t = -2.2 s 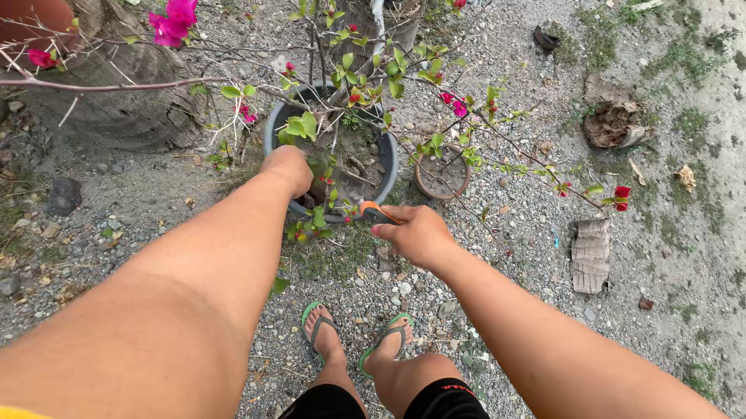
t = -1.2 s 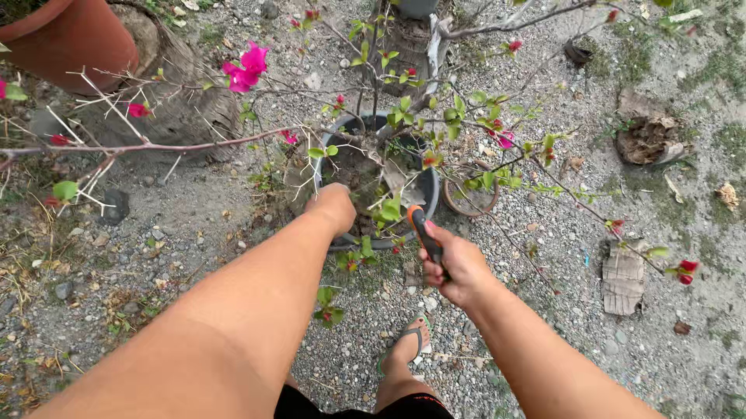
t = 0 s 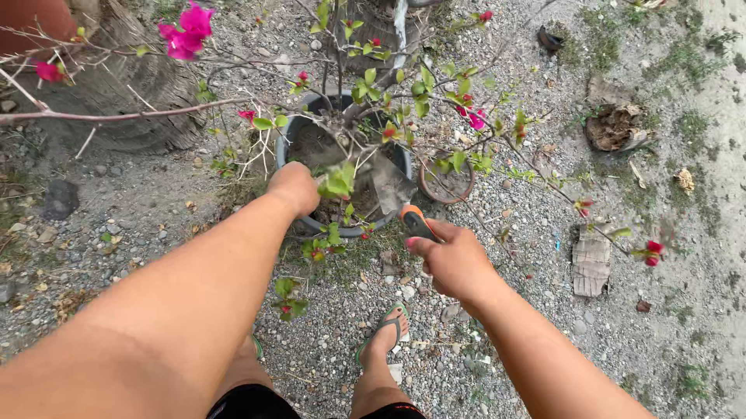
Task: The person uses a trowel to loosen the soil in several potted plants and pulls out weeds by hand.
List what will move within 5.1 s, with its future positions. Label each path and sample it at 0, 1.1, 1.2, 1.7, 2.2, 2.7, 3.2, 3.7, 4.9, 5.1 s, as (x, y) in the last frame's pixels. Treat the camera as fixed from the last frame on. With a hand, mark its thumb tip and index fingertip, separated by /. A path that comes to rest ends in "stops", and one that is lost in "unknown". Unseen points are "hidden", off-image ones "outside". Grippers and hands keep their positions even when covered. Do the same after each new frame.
trowel with orange and black handle: (409, 212) (376, 222) (350, 206) (366, 198) (374, 201) (382, 212) (370, 193) (385, 215) (401, 199) (419, 208)
right hand: (411, 245)/(409, 228) (394, 247)/(389, 224) (356, 234)/(350, 211) (371, 223)/(371, 194) (375, 226)/(375, 193) (397, 244)/(393, 207) (368, 219)/(373, 183) (394, 252)/(394, 213) (401, 227)/(414, 201) (419, 239)/(423, 220)

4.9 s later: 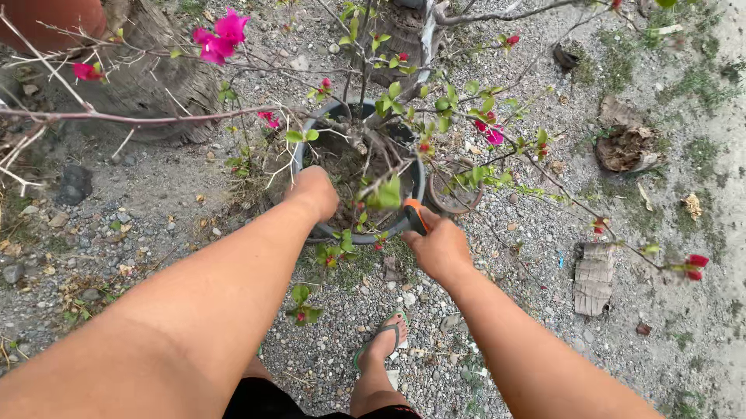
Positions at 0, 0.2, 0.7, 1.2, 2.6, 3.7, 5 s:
trowel with orange and black handle: (411, 205) (430, 215) (399, 209) (408, 211) (416, 230) (421, 223) (498, 269)
clump of pulled weeds: hidden hidden (328, 178) (324, 180) hidden hidden (258, 229)
left hand: (327, 193)/(322, 191) (324, 190)/(320, 186) (330, 187)/(324, 183) (330, 189)/(322, 186) (339, 179)/(331, 169) (330, 151)/(322, 151) (241, 190)/(259, 197)
right hand: (411, 233)/(425, 207) (430, 246)/(432, 227) (407, 233)/(404, 224) (414, 254)/(428, 215) (418, 269)/(425, 238) (421, 261)/(417, 243) (511, 236)/(483, 266)

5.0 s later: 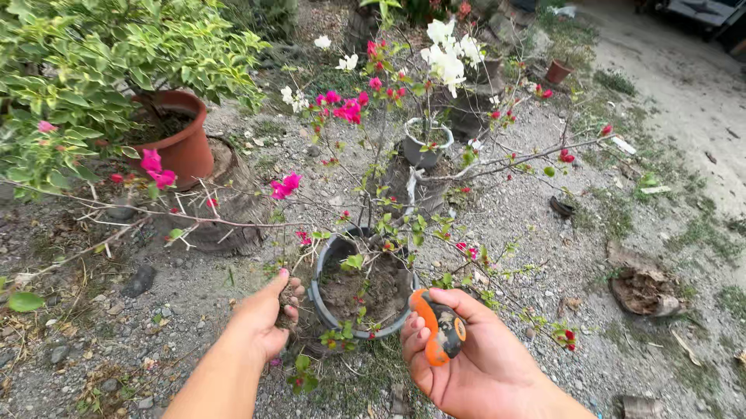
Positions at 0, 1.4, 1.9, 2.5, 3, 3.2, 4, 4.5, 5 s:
trowel with orange and black handle: (427, 310) outside outside outside outside (17, 64) (94, 102) (86, 96) (98, 108)
clump of pulled weeds: (286, 305) outside outside outside hidden hidden hidden hidden hidden
left hand: (281, 274)/(292, 281) outside outside outside (15, 55)/(16, 61) (55, 97)/(56, 103) (134, 136)/(139, 143) (140, 123)/(150, 126) (166, 123)/(176, 126)
right hand: (434, 289)/(417, 306) outside outside outside outside outside (93, 102)/(92, 108) (74, 98)/(78, 108) (84, 105)/(91, 116)

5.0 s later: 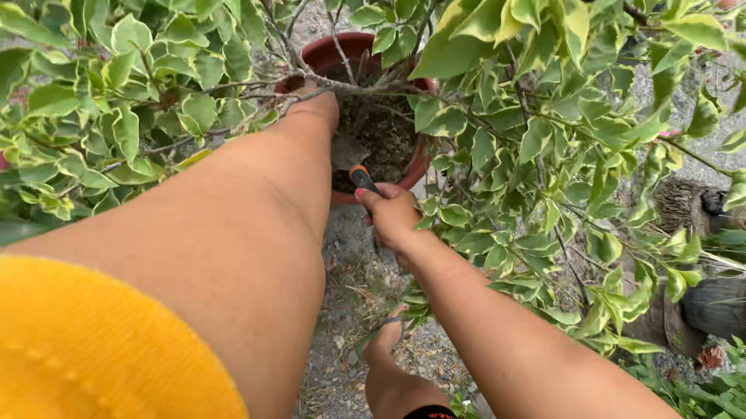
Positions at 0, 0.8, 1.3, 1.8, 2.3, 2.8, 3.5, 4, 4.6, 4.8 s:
trowel with orange and black handle: (358, 172) (374, 190) (403, 196) (411, 172) (406, 170) (404, 199) (372, 203) (353, 194) (367, 201) (374, 215)
left hand: (311, 120)/(308, 112) (300, 153)/(294, 150) (302, 151)/(297, 141) (319, 163)/(312, 152) (333, 172)/(332, 162) (387, 123)/(383, 116) (327, 165)/(328, 163) (298, 184)/(300, 188) (324, 193)/(297, 180) (328, 181)/(322, 182)
right hand: (353, 187)/(354, 189) (379, 217)/(381, 219) (405, 224)/(412, 222) (409, 207)/(416, 184) (400, 201)/(416, 182) (397, 233)/(410, 221) (373, 225)/(379, 229) (357, 206)/(363, 214) (364, 220)/(371, 214) (372, 239)/(373, 239)

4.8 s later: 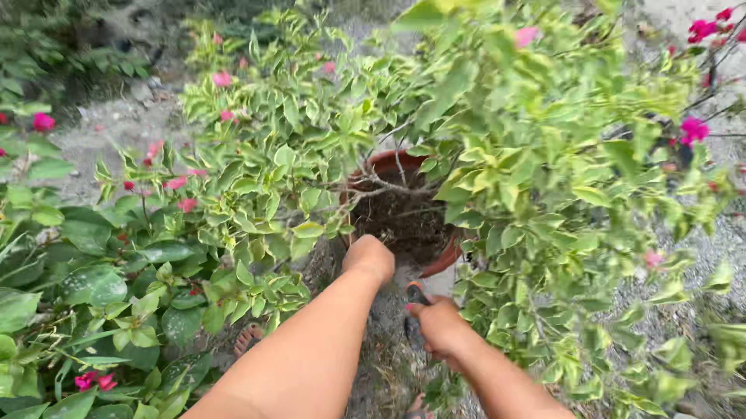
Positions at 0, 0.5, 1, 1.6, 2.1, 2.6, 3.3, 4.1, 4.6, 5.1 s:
trowel with orange and black handle: (414, 289) (439, 323) outside hidden hidden hidden hidden hidden hidden hidden
left hand: (381, 255)/(376, 256) (402, 275)/(388, 288) outside unknown
right hand: (409, 308)/(410, 309) (446, 317)/(446, 329) (378, 409)/outside unknown

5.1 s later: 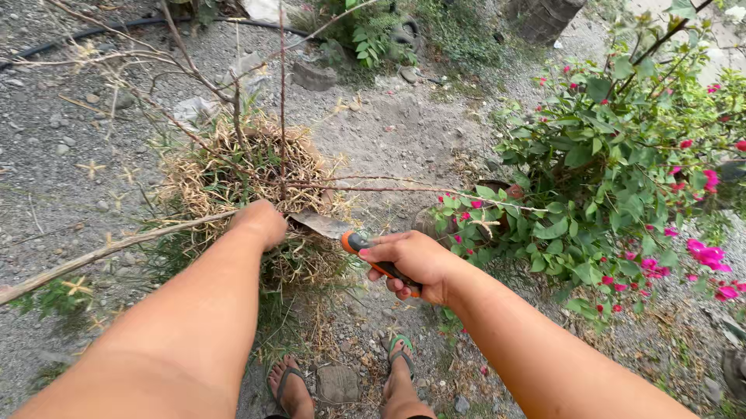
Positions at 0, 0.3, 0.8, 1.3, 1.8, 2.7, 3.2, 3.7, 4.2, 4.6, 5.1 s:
trowel with orange and black handle: (349, 241) (349, 245) (340, 233) (350, 256) (352, 250) (392, 218) (391, 222) (370, 203) (358, 219) (376, 237) (310, 270)
left hand: (279, 223)/(270, 224) (295, 219)/(273, 221) (294, 211)/(284, 226) (287, 219)/(279, 217) (281, 231)/(273, 234) (320, 203)/(320, 181) (331, 193)/(326, 181) (319, 212)/(317, 211) (300, 229)/(296, 234) (314, 223)/(314, 228) (252, 260)/(238, 265)
right hand: (362, 253)/(354, 252) (366, 272)/(377, 261) (352, 247)/(357, 252) (359, 290)/(366, 264) (355, 281)/(365, 266) (396, 250)/(407, 224) (399, 263)/(407, 229) (390, 232)/(375, 199) (369, 248)/(364, 215) (387, 272)/(390, 233) (358, 311)/(341, 265)

